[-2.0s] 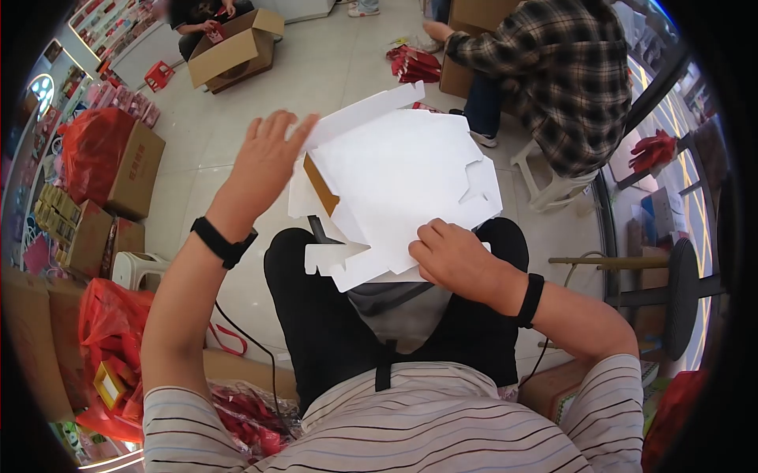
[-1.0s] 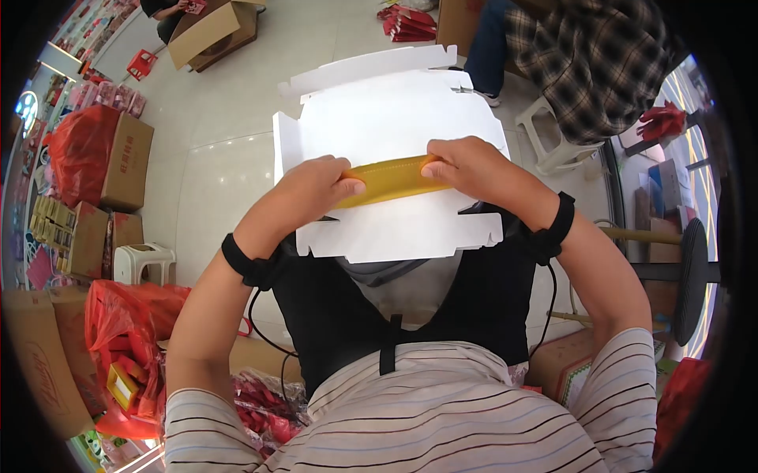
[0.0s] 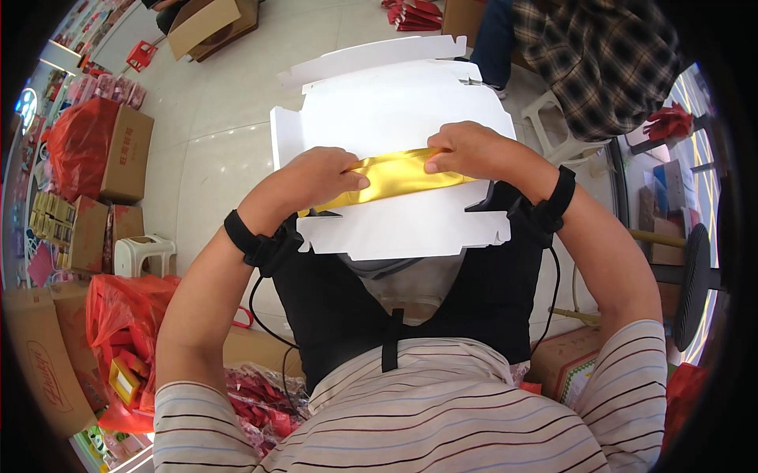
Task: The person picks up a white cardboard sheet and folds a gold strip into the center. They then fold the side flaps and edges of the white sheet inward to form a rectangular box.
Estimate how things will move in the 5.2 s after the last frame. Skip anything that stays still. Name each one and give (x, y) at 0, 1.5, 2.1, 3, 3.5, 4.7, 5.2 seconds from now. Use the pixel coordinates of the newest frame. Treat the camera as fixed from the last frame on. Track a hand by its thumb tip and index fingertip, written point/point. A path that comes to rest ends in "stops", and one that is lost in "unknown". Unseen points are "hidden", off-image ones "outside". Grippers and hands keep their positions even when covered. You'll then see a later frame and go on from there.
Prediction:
white and gold cardboard box blank: (391, 124) (396, 134) (396, 127) (403, 132) (393, 108) (384, 124) (384, 121)
left hand: (367, 184)/(345, 181) (368, 203)/(373, 191) (375, 197)/(378, 174) (354, 233)/(347, 198) (364, 164)/(376, 151) (372, 195)/(356, 202) (375, 189)/(349, 198)
right hand: (429, 170)/(440, 163) (449, 191)/(448, 186) (439, 190)/(428, 171) (461, 225)/(465, 183) (523, 188)/(512, 131) (427, 190)/(436, 193) (424, 187)/(442, 184)

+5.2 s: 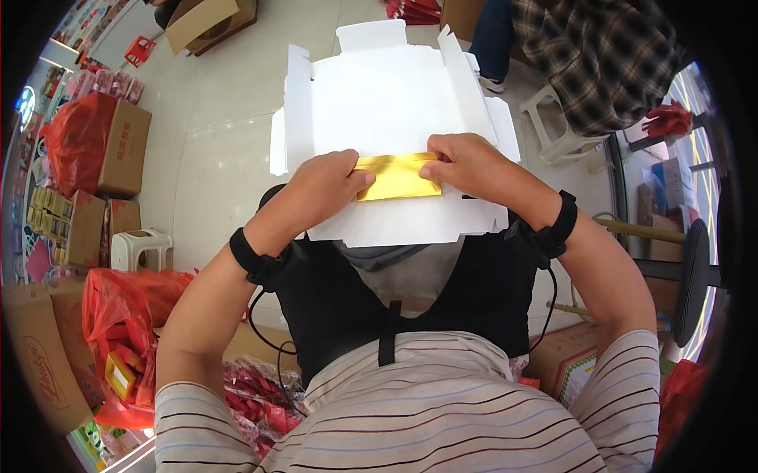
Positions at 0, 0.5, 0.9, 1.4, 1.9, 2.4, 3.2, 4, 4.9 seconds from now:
white and gold cardboard box blank: (381, 106) (379, 106) (380, 107) (381, 104) (381, 98) (380, 93) (382, 93) (381, 81) (351, 123)
left hand: (371, 175)/(346, 184) (374, 176)/(347, 180) (376, 188)/(369, 171) (369, 202)/(370, 181) (365, 169)/(364, 162) (367, 156)/(357, 135) (376, 207)/(372, 168) (335, 116)/(322, 98) (283, 163)/(256, 145)
right hand: (422, 172)/(439, 170) (422, 172)/(434, 165) (421, 172)/(437, 165) (422, 196)/(423, 167) (431, 160)/(426, 154) (436, 143)/(430, 132) (446, 204)/(436, 160) (509, 117)/(498, 97) (439, 133)/(458, 125)

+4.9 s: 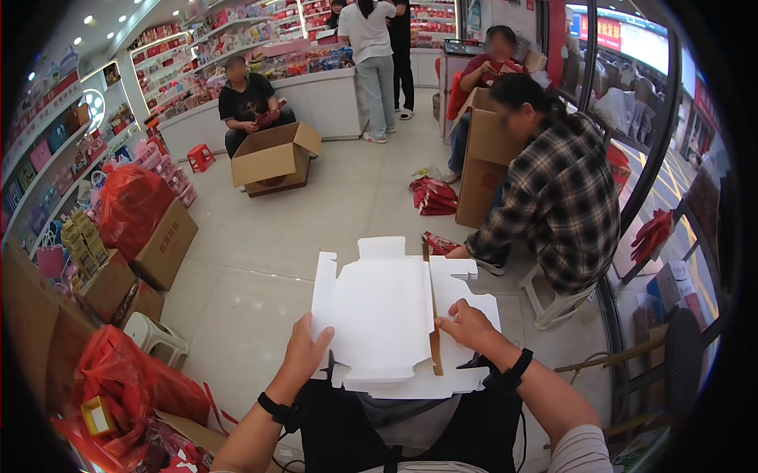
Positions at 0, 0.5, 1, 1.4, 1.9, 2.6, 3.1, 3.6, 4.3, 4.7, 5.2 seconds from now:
white and gold cardboard box blank: (379, 313) (391, 312) (401, 341) (390, 354) (394, 338) (401, 337) (396, 333) (398, 334) (401, 333) (403, 329) (410, 333)
left hand: (328, 331)/(309, 313) (360, 331)/(351, 314) (371, 394)/(375, 360) (361, 405)/(370, 366) (377, 375)/(370, 372) (390, 371)/(397, 358) (389, 374)/(388, 371) (395, 373)/(390, 371) (356, 397)/(362, 376) (360, 385)/(380, 370) (385, 389)/(407, 376)
right hand: (437, 324)/(452, 316) (426, 325)/(443, 322) (446, 369)/(436, 349) (438, 390)/(430, 371) (422, 360)/(430, 370) (420, 371)/(428, 369) (429, 376)/(426, 367) (440, 379)/(422, 363) (426, 370)/(431, 365) (427, 369)/(430, 365) (433, 384)/(434, 377)

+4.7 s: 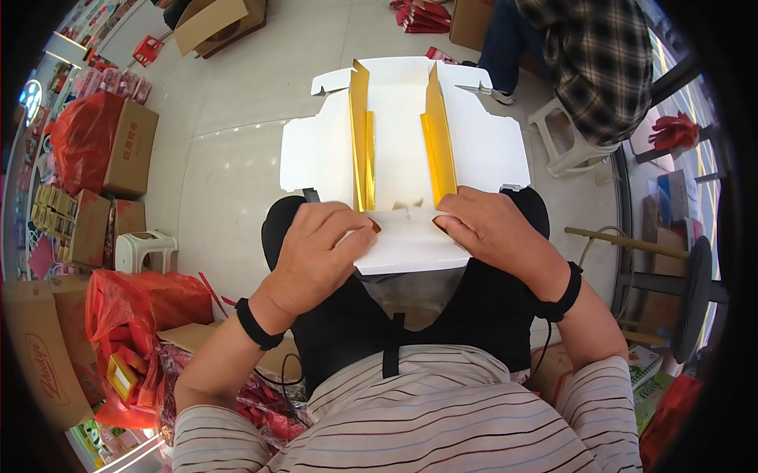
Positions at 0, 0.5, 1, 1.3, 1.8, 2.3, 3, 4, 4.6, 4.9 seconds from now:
white and gold cardboard box blank: (400, 160) (412, 167) (410, 162) (410, 157) (410, 161) (408, 157) (396, 183) (416, 203) (407, 183) (406, 178)
left hand: (345, 254)/(371, 230) (381, 256)/(412, 238) (385, 231)/(390, 194) (395, 224)/(385, 172) (383, 238)/(388, 223) (383, 237)/(387, 225) (319, 189)/(337, 177) (372, 279)/(382, 237) (386, 234)/(380, 225) (389, 217)/(381, 213)
right hand: (441, 223)/(444, 217) (451, 247)/(452, 235) (439, 234)/(445, 228) (436, 227)/(448, 203) (438, 246)/(449, 225) (446, 237)/(450, 227) (482, 231)/(467, 219) (487, 244)/(463, 220) (447, 227)/(456, 224) (445, 227)/(455, 224)

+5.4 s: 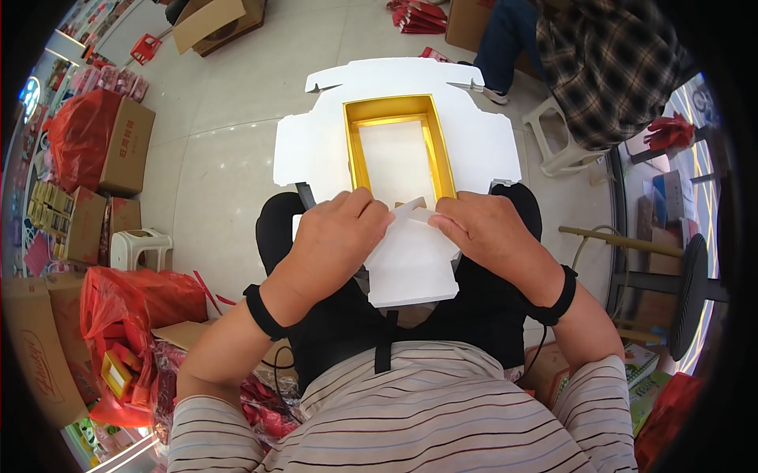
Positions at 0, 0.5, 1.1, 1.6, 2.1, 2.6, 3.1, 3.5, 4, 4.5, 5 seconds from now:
white and gold cardboard box blank: (398, 171) (397, 166) (399, 165) (398, 165) (400, 162) (401, 157) (406, 153) (409, 150) (405, 146) (401, 149) (408, 161)
left hand: (381, 223)/(374, 218) (384, 221)/(380, 212) (395, 217)/(391, 214) (341, 257)/(344, 228) (347, 258)/(368, 241) (371, 234)/(407, 214) (372, 211)/(369, 179) (347, 180)/(347, 149) (372, 217)/(386, 200) (380, 216)/(377, 197) (382, 230)/(386, 212)
right hand: (436, 222)/(446, 220) (433, 221)/(445, 219) (451, 235)/(441, 204) (442, 224)/(446, 216) (442, 223)/(444, 215) (453, 233)/(443, 218) (432, 212)/(425, 201) (414, 209)/(433, 171) (422, 224)/(434, 206) (432, 216)/(440, 206) (445, 233)/(443, 220)

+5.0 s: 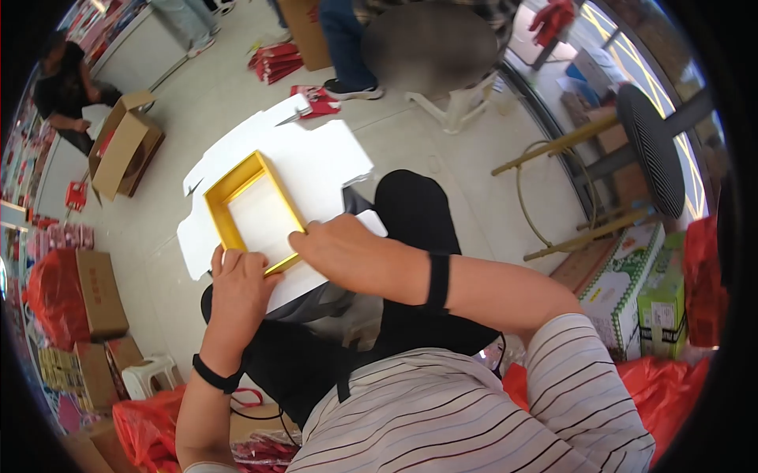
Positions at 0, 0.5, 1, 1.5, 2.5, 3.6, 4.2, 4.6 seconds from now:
white and gold cardboard box blank: (257, 216) (362, 130) (460, 173) (454, 222) hidden hidden hidden hidden
white and gold cardboard box blank: (310, 171) (310, 171) (310, 171) (310, 171) (252, 210) (251, 196) (250, 190) (250, 188)
left hand: (275, 279)/(264, 265) (288, 304)/(265, 251) (282, 302)/(268, 250) (287, 301)/(269, 251) (244, 292)/(238, 282) (234, 246)/(226, 251) (229, 247)/(212, 252) (228, 241)/(217, 246)
right hand: (317, 256)/(309, 246) (412, 188)/(412, 179) (473, 211)/(470, 207) (470, 249)/(464, 241) (310, 252)/(300, 241) (286, 220)/(301, 217) (284, 216)/(302, 216) (284, 211)/(302, 213)

